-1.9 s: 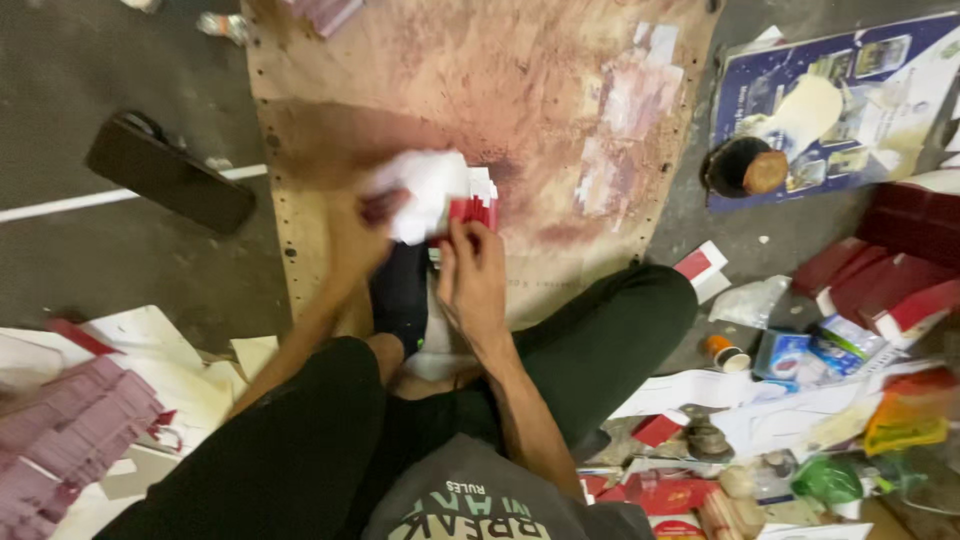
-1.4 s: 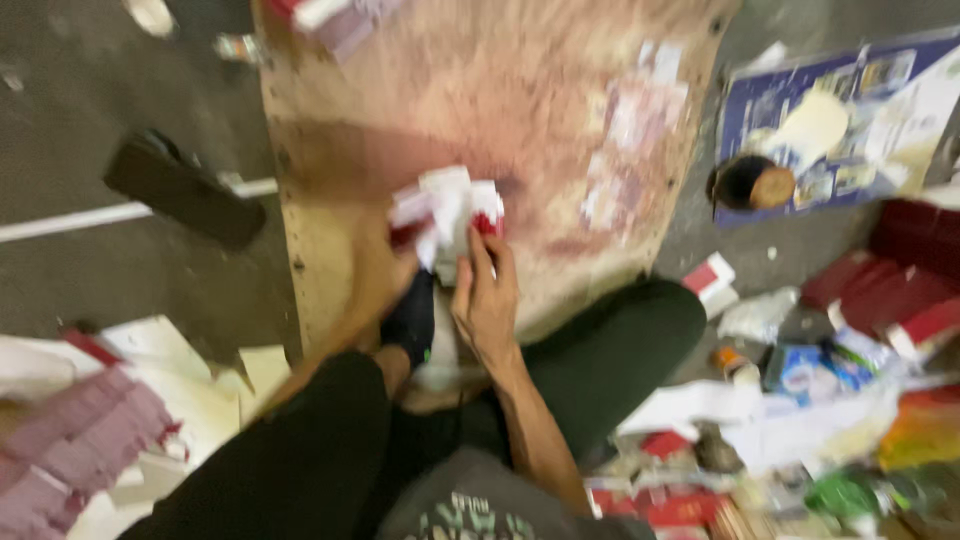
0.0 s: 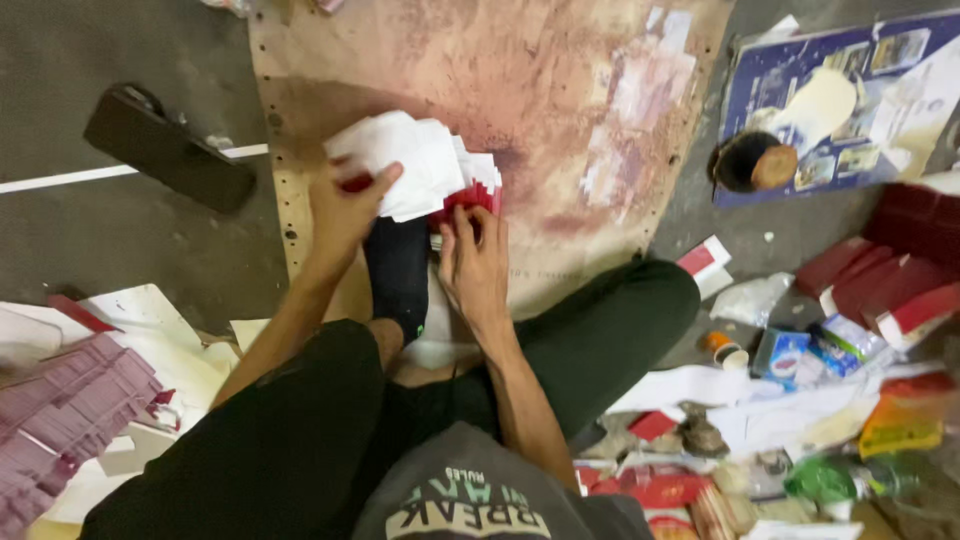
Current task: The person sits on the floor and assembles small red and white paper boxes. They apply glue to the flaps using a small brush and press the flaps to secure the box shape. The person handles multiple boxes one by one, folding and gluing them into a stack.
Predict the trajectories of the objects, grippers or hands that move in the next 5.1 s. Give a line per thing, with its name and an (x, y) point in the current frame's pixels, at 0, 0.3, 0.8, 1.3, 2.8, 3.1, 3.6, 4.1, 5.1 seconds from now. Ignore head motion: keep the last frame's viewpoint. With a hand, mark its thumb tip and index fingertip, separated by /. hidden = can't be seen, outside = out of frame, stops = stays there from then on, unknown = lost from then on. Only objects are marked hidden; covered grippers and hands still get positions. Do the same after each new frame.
stack of red and white paper box blanks: (432, 180) (429, 168) (452, 181) (431, 170) (454, 184) (452, 189) (458, 194) (460, 185) (435, 185)
left hand: (414, 179)/(394, 163) (414, 176)/(390, 162) (417, 185)/(394, 171) (415, 191)/(404, 163) (437, 214)/(407, 158) (450, 210)/(425, 167) (450, 210)/(433, 162) (434, 194)/(443, 167) (447, 224)/(433, 149)
right hand: (452, 230)/(462, 204) (453, 231)/(462, 208) (450, 231)/(461, 206) (448, 228)/(458, 206) (471, 224)/(482, 210) (452, 240)/(473, 203) (478, 216)/(491, 205) (455, 241)/(467, 202) (456, 132)/(495, 92)

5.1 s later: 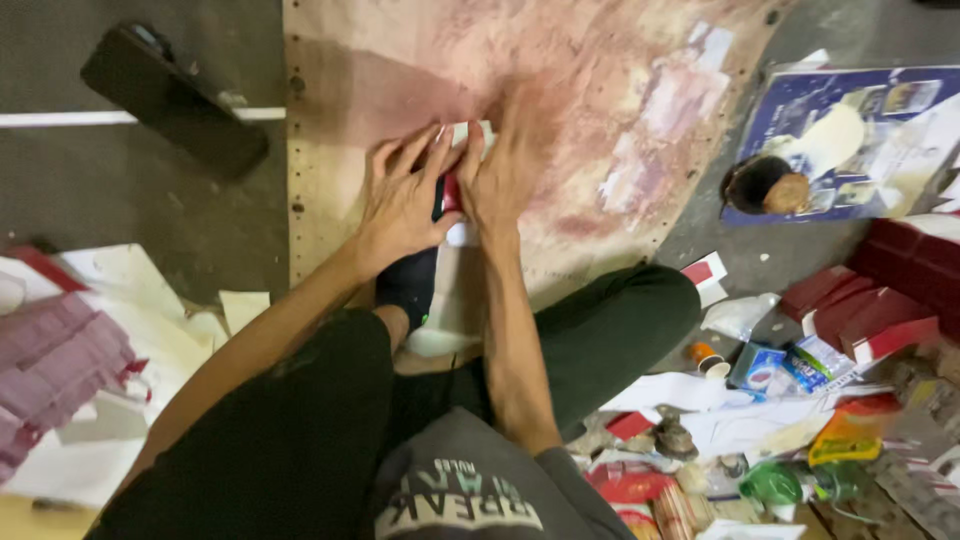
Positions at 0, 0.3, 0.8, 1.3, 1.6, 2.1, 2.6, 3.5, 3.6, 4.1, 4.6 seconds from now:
stack of red and white paper box blanks: (458, 172) (478, 176) (472, 190) (491, 169) (462, 188) (490, 171) (506, 181) (501, 190) (491, 159) (471, 157) (464, 169)
left hand: (462, 214)/(458, 135) (461, 220)/(473, 122) (453, 164)/(458, 111) (462, 176)/(467, 169) (480, 191)/(482, 179) (502, 216)/(505, 117) (489, 221)/(511, 129) (475, 198)/(484, 150) (471, 197)/(479, 140) (469, 198)/(435, 98) (456, 162)/(453, 128)
right hand: (489, 122)/(533, 86) (487, 211)/(516, 189) (469, 205)/(504, 161) (496, 184)/(520, 160) (503, 176)/(509, 156) (579, 234)/(554, 146) (503, 239)/(546, 169) (564, 152)/(572, 121) (587, 153)/(557, 114) (512, 230)/(547, 148) (465, 196)/(542, 149)

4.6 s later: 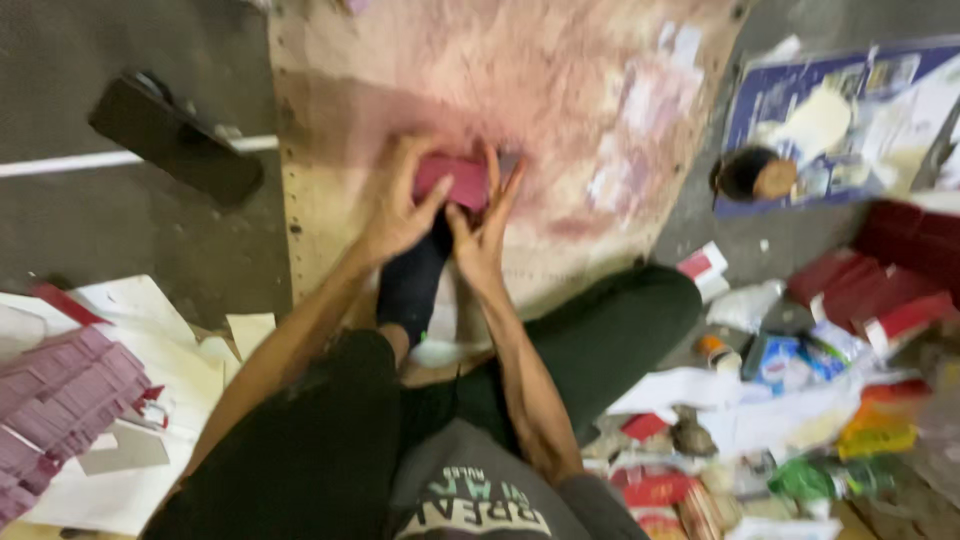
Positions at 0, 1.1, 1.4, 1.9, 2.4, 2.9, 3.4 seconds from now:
stack of red and white paper box blanks: (451, 181) (435, 196) (490, 164) (492, 169) (512, 205) (495, 186) (498, 177)
left hand: (443, 175)/(438, 143) (449, 208)/(451, 170) (474, 174)/(470, 144) (488, 155)/(478, 130) (473, 239)/(506, 221) (479, 189)/(493, 164) (499, 161)/(509, 141)
right hand: (455, 208)/(527, 157) (468, 218)/(478, 182) (517, 179)/(549, 122) (626, 165)/(587, 164) (544, 194)/(526, 199) (511, 194)/(525, 160) (534, 162)/(548, 142)

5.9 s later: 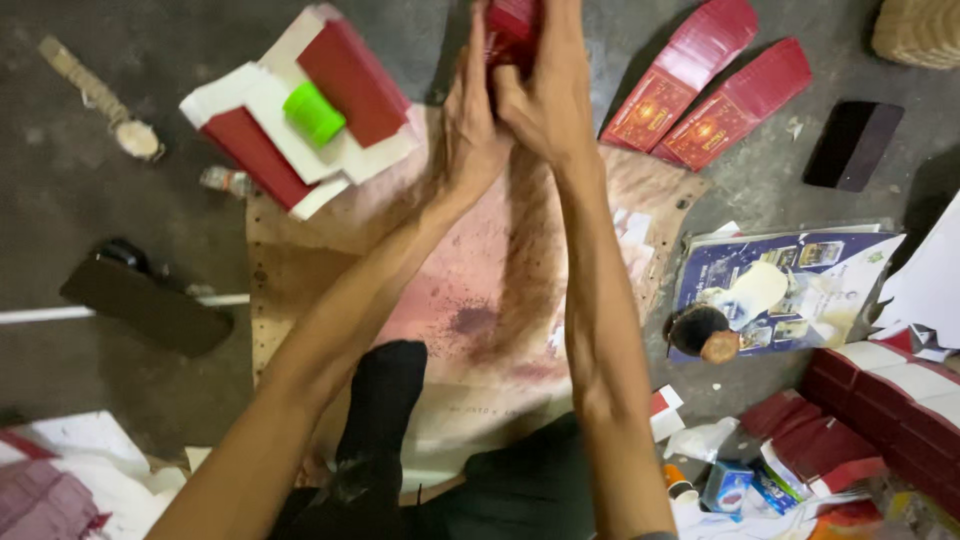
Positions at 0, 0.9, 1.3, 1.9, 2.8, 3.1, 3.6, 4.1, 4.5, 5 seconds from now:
stack of red and white paper box blanks: (513, 30) (434, 325) (444, 327) (418, 350) (444, 302) (419, 329) (427, 328) (445, 329) (418, 325) (424, 339)
left hand: (513, 105)/outside (419, 345)/(420, 304) (432, 336)/(441, 300) (436, 339)/(450, 325) (408, 339)/(430, 294) (410, 347)/(419, 298) (413, 347)/(411, 308) (418, 364)/(412, 306) (424, 354)/(401, 298) (404, 326)/(409, 312)

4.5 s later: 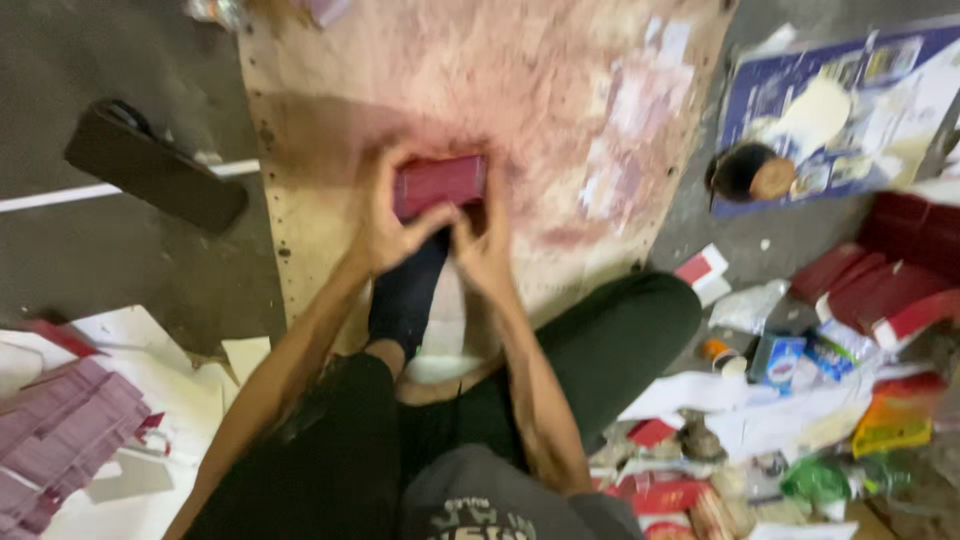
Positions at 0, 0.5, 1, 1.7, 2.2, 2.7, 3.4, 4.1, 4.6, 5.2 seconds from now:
stack of red and white paper box blanks: (441, 183) (449, 191) (451, 199) (459, 210) (461, 208) (453, 214) (464, 122) (523, 118) (521, 120) (541, 99)
left hand: (450, 212)/(421, 148) (426, 186)/(430, 170) (431, 186)/(433, 170) (448, 205)/(457, 177) (453, 197)/(463, 177) (458, 200)/(465, 183) (417, 170)/(437, 124) (483, 126)/(500, 94) (509, 123)/(502, 89) (503, 136)/(526, 105)
right hand: (457, 209)/(503, 155) (440, 241)/(477, 206) (460, 228)/(516, 191) (476, 199)/(484, 178) (467, 192)/(477, 168) (474, 202)/(486, 169) (474, 152)/(482, 94) (497, 145)/(539, 94) (490, 138)/(566, 88) (543, 112)/(635, 67)

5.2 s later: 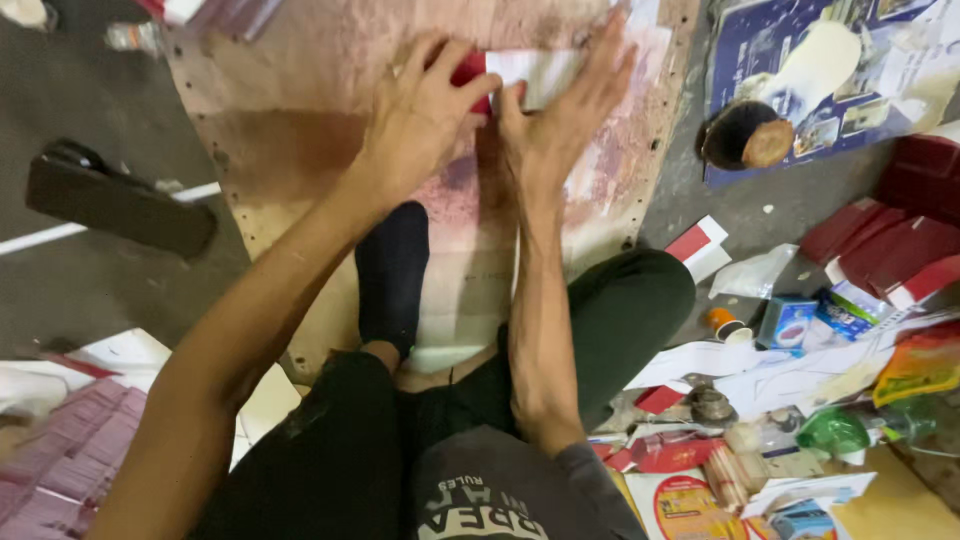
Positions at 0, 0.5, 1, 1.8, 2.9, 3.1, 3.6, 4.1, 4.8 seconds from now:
stack of red and white paper box blanks: (502, 79) (508, 83) (498, 82) (503, 80) (505, 83) (498, 85) (500, 78) (472, 84) (493, 81)
round glue brush with wooden handle: (749, 137) (749, 137) (845, 139) (729, 159) (621, 107) (804, 136) (714, 137) (513, 81) (615, 54)
left hand: (468, 124)/(488, 88) (477, 131)/(490, 93) (470, 128)/(485, 91) (482, 125)/(473, 41) (478, 122)/(464, 44) (479, 120)/(458, 40) (476, 116)/(460, 28) (469, 124)/(454, 34) (472, 122)/(455, 37)
right hand: (508, 92)/(601, 33) (598, 121)/(688, 78) (828, 127)/(868, 123) (711, 127)/(754, 116) (619, 120)/(643, 86) (777, 124)/(818, 121) (676, 120)/(724, 90) (510, 87)/(558, 53) (587, 95)/(601, 53)

